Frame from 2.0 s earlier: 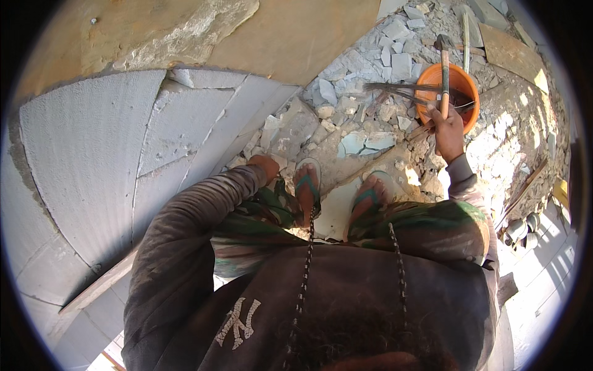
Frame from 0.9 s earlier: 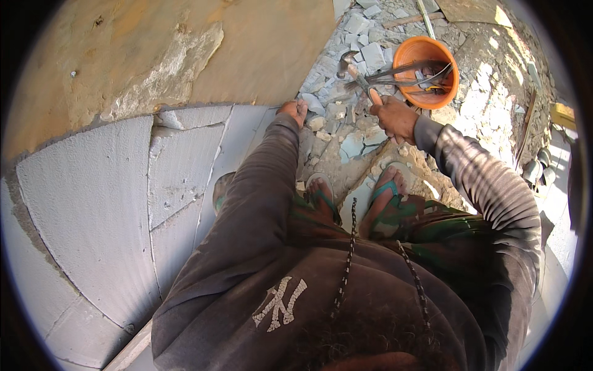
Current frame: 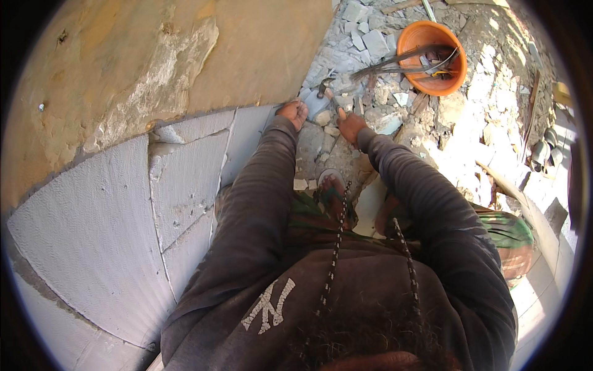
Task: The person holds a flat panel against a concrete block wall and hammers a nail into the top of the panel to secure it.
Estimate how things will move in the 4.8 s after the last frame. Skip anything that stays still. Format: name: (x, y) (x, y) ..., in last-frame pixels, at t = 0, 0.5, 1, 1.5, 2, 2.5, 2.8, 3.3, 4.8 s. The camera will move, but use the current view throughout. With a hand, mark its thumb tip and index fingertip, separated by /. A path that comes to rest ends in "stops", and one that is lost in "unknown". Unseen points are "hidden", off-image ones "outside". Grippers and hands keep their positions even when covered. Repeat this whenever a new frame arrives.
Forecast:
claw hammer: (335, 104) (329, 107) (327, 113) (324, 112) (326, 117) (342, 110) (327, 111) (326, 114) (307, 114)
left hand: (298, 98)/(300, 99) (300, 95)/(301, 96) (301, 94)/(304, 95) (301, 93)/(302, 94) (302, 94)/(302, 95) (301, 94)/(302, 95) (300, 93)/(301, 94) (333, 58)/(324, 51) (287, 69)/(291, 58)
right hand: (338, 119)/(344, 125) (321, 116)/(315, 123) (319, 123)/(313, 134) (318, 122)/(312, 137) (318, 125)/(309, 140) (330, 118)/(320, 132) (319, 120)/(314, 135) (313, 125)/(306, 134) (293, 123)/(282, 136)

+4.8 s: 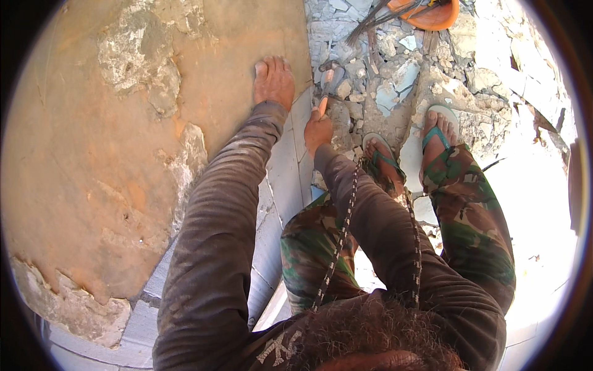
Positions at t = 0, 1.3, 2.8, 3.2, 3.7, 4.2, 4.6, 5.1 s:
claw hammer: (325, 94) (315, 103) (494, 160) (497, 246) (499, 242) (502, 281) (512, 256) hidden
left hand: (282, 72)/(281, 59) (284, 72)/(282, 59) (305, 152)/(307, 136) unknown
right hand: (316, 109)/(313, 121) (315, 107)/(310, 120) (487, 177)/(486, 194) (488, 251)/(483, 260) (486, 259)/(479, 264) (508, 273)/(498, 295) (512, 262)/(502, 266) (509, 256)/(511, 239)

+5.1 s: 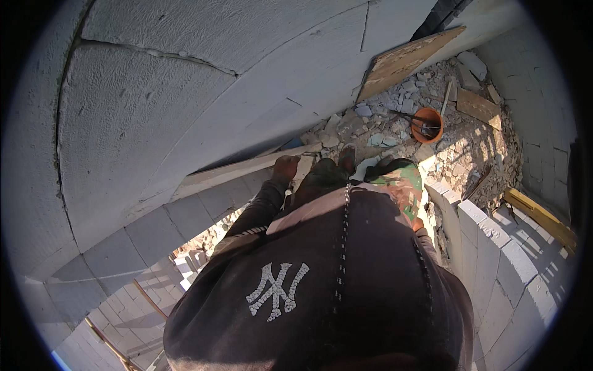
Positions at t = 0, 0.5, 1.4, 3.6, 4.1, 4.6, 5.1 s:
long grey cement-stained panel: (243, 170) (240, 165) (255, 183) (537, 96) (520, 45) hidden hidden
left hand: (299, 159)/(294, 162) (250, 157)/(240, 175) (262, 202)/(265, 201) unknown
right hand: (407, 219)/(408, 215) (427, 190)/(426, 195) (430, 193)/(427, 198) unknown

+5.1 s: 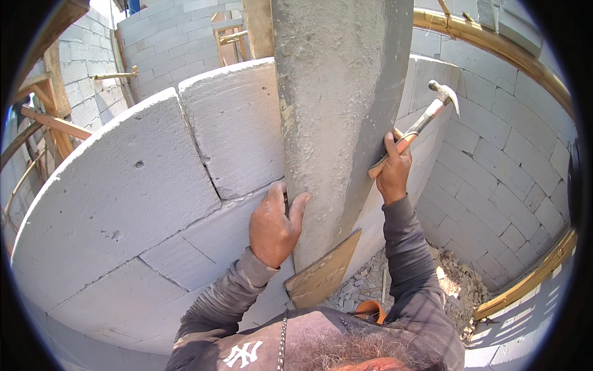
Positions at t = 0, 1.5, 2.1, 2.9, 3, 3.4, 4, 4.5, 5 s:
claw hammer: (416, 129) hidden (379, 166) (389, 167) (390, 166) (392, 164) (384, 168) (410, 42) (393, 18)
long grey cement-stained panel: (338, 116) (321, 206) (319, 210) (314, 204) (316, 204) (316, 198) (321, 133) (328, 146) (326, 151)
left hand: (304, 197)/(289, 193) (294, 201)/(280, 197) (298, 211)/(289, 208) (292, 235)/(280, 239) (292, 235)/(281, 240) (296, 239)/(283, 246) (301, 241)/(287, 244) (280, 3)/(272, 5) (287, 21)/(279, 13)
right hand: (391, 134)/(388, 127) (382, 129)/(376, 126) (381, 142)/(374, 137) (370, 166)/(371, 165) (368, 170)/(371, 166) (366, 178)/(368, 179) (370, 184)/(371, 182) (434, 73)/(425, 62) (429, 32)/(420, 19)

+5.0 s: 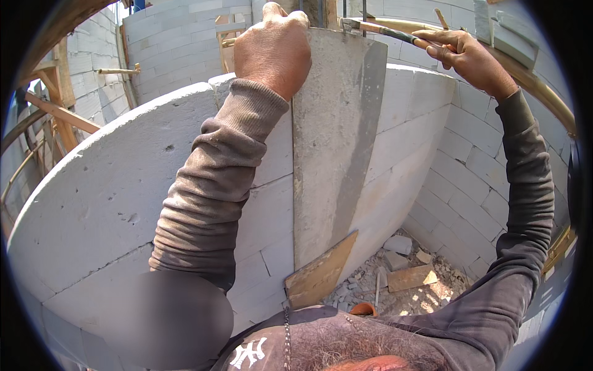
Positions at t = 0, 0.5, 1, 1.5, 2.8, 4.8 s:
claw hammer: (397, 35) (388, 49) (395, 54) (402, 44) (374, 196) hidden
long grey cement-stained panel: (334, 148) (334, 155) (336, 162) (333, 157) (319, 146) hidden
left hand: (307, 33)/(300, 25) (296, 42)/(294, 30) (300, 46)/(297, 36) (293, 50)/(295, 37) (297, 53)/(289, 38) unknown
right hand: (427, 49)/(419, 36) (417, 60)/(415, 50) (422, 60)/(420, 51) (426, 74)/(423, 62) (380, 217)/(370, 215) (419, 178)/(414, 189)

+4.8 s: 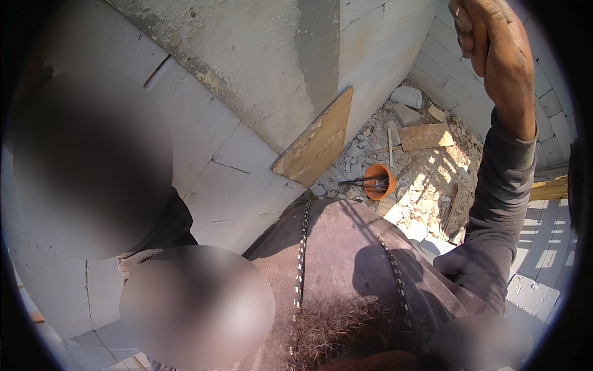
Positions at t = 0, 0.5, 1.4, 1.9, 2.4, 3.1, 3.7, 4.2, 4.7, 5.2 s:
claw hammer: hidden (330, 155) (335, 181) (360, 225) (351, 212) (332, 199) (324, 188) (328, 187) (312, 187) (322, 192)
right hand: (449, 17)/(440, 37) (331, 167)/(340, 174) (328, 198)/(338, 206) (349, 239)/(351, 249) (340, 228)/(344, 232) (324, 216)/(329, 220) (314, 200)/(318, 204) (311, 195)/(314, 208) (300, 194)/(301, 207) (301, 189)/(300, 202)

